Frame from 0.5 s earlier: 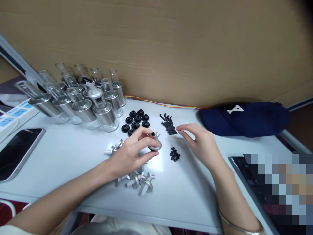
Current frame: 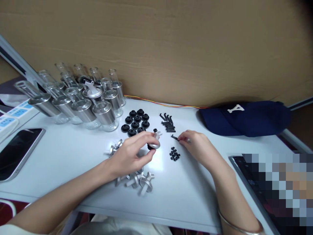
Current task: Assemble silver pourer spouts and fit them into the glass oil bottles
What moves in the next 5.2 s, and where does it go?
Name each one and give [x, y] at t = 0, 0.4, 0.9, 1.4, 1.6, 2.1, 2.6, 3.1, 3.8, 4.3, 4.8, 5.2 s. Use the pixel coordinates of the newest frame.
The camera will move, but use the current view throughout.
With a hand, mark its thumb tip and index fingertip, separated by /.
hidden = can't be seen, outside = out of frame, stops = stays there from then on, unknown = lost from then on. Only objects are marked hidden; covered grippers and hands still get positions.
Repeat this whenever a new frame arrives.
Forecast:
black plastic lever: [175, 138] [175, 139] [175, 139] [173, 135] [168, 130] [165, 132] [164, 133] [160, 127] [159, 132] [159, 131] [157, 129] [157, 128]
left hand: [152, 149]/[159, 147] [152, 149]/[158, 147] [153, 149]/[158, 149] [151, 149]/[159, 143] [150, 150]/[157, 134] [154, 153]/[158, 127] [153, 149]/[161, 127] [154, 145]/[157, 123] [155, 149]/[156, 128] [156, 150]/[155, 127] [158, 151]/[154, 122] [158, 153]/[151, 121]
right hand: [184, 141]/[177, 142] [182, 140]/[179, 142] [181, 141]/[180, 145] [179, 138]/[178, 140] [173, 134]/[174, 137] [171, 137]/[171, 141] [165, 141]/[165, 140] [156, 149]/[159, 127] [159, 149]/[157, 134] [160, 148]/[158, 136] [161, 146]/[162, 141] [162, 144]/[161, 138]

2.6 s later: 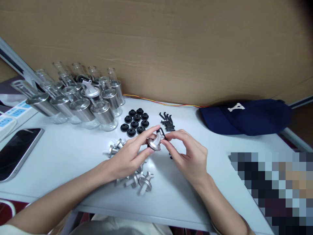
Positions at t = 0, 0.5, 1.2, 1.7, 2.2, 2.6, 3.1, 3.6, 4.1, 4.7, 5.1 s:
black plastic lever: [162, 133] [157, 127] [158, 131] [157, 131] [155, 128] [155, 128] [154, 124] [153, 126] [155, 123] [158, 130] [161, 133]
left hand: [152, 149]/[160, 126] [153, 145]/[156, 122] [154, 149]/[155, 128] [155, 150]/[154, 127] [157, 151]/[153, 122] [157, 153]/[150, 121] [152, 143]/[154, 137] [153, 144]/[157, 136] [152, 147]/[161, 135] [155, 148]/[162, 142] [133, 131]/[134, 120]
right hand: [164, 141]/[164, 140] [155, 149]/[158, 127] [158, 149]/[156, 133] [159, 147]/[157, 136] [160, 145]/[161, 141] [161, 144]/[160, 137] [162, 142]/[161, 132] [159, 146]/[156, 139] [162, 143]/[160, 138] [159, 146]/[161, 142] [164, 146]/[164, 147]

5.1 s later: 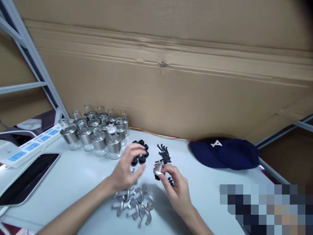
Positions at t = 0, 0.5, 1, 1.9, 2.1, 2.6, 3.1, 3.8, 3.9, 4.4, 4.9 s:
silver pourer spout with black stopper: [158, 170] [152, 162] [120, 141] [156, 136] [194, 146] [188, 146] [181, 149] [172, 156] [172, 156] [170, 159] [168, 160]
black plastic lever: [159, 162] [154, 154] hidden hidden hidden hidden [184, 142] [174, 148] [175, 149] [178, 152] [176, 153]
glass oil bottle with steel sleeve: [100, 144] [97, 140] [84, 141] [127, 157] [157, 177] [163, 178] [160, 175] [160, 176] stops
left hand: [140, 159]/[142, 152] [103, 129]/[99, 122] [84, 125]/[80, 121] [130, 137]/[128, 131] [170, 162]/[163, 150] [174, 165]/[168, 156] [174, 168]/[171, 159] [174, 168]/[179, 161] [174, 168]/[178, 161] [174, 170]/[170, 167] [173, 170]/[170, 167]
right hand: [162, 173]/[161, 173] [150, 168]/[145, 169] [118, 147]/[117, 143] [146, 138]/[152, 133] [176, 142]/[184, 139] [186, 150]/[180, 141] [173, 152]/[178, 145] [169, 163]/[169, 154] [169, 163]/[169, 154] [173, 155]/[170, 156] [172, 156]/[167, 157]

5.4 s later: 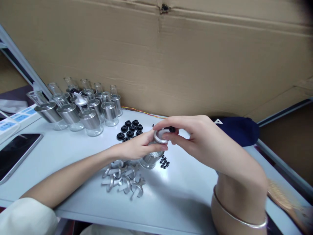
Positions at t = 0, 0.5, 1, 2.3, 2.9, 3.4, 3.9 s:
silver pourer spout with black stopper: [162, 136] [161, 137] [161, 134] [156, 133] [157, 116] [110, 104] [107, 107]
black plastic lever: [171, 129] [169, 131] [165, 126] [162, 125] [162, 105] [111, 93] [107, 100]
glass oil bottle with steel sleeve: [152, 155] [151, 155] [151, 151] [150, 151] [151, 139] [107, 125] [109, 125]
left hand: [168, 148]/[166, 148] [168, 148]/[167, 145] [160, 127]/[164, 144] [152, 122]/[156, 125] [162, 119]/[160, 112] [117, 114]/[110, 104] [111, 118]/[108, 110]
right hand: [166, 132]/[153, 135] [161, 134]/[154, 135] [172, 128]/[149, 125] [158, 128]/[151, 136] [177, 116]/[160, 114] [177, 112]/[161, 113] [178, 112]/[160, 113]

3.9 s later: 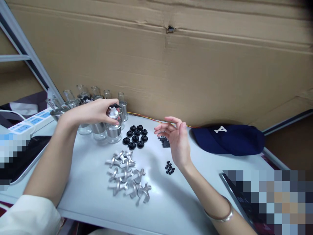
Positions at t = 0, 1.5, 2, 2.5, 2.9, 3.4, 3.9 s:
silver pourer spout with black stopper: [113, 112] [84, 105] stops
black plastic lever: [113, 106] [80, 97] stops
glass oil bottle with steel sleeve: [114, 129] [92, 124] stops
glass oil bottle with steel sleeve: [84, 125] [84, 125] [80, 134] [78, 140] [56, 140] [88, 132] [101, 130]

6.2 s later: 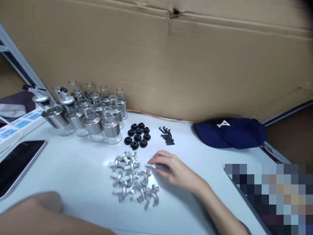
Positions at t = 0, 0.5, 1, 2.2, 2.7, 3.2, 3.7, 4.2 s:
silver pourer spout: [145, 175] [147, 172] [151, 165] [159, 162] [157, 160] [157, 165] stops
small black cap: hidden hidden hidden hidden [175, 160] [175, 162] [175, 156] [177, 143]
right hand: [156, 169]/[148, 168] [155, 172]/[150, 172] [155, 163]/[152, 164] [162, 156]/[158, 162] [181, 154]/[177, 158] [176, 159]/[174, 162] [178, 155]/[176, 160] [182, 146]/[176, 147]

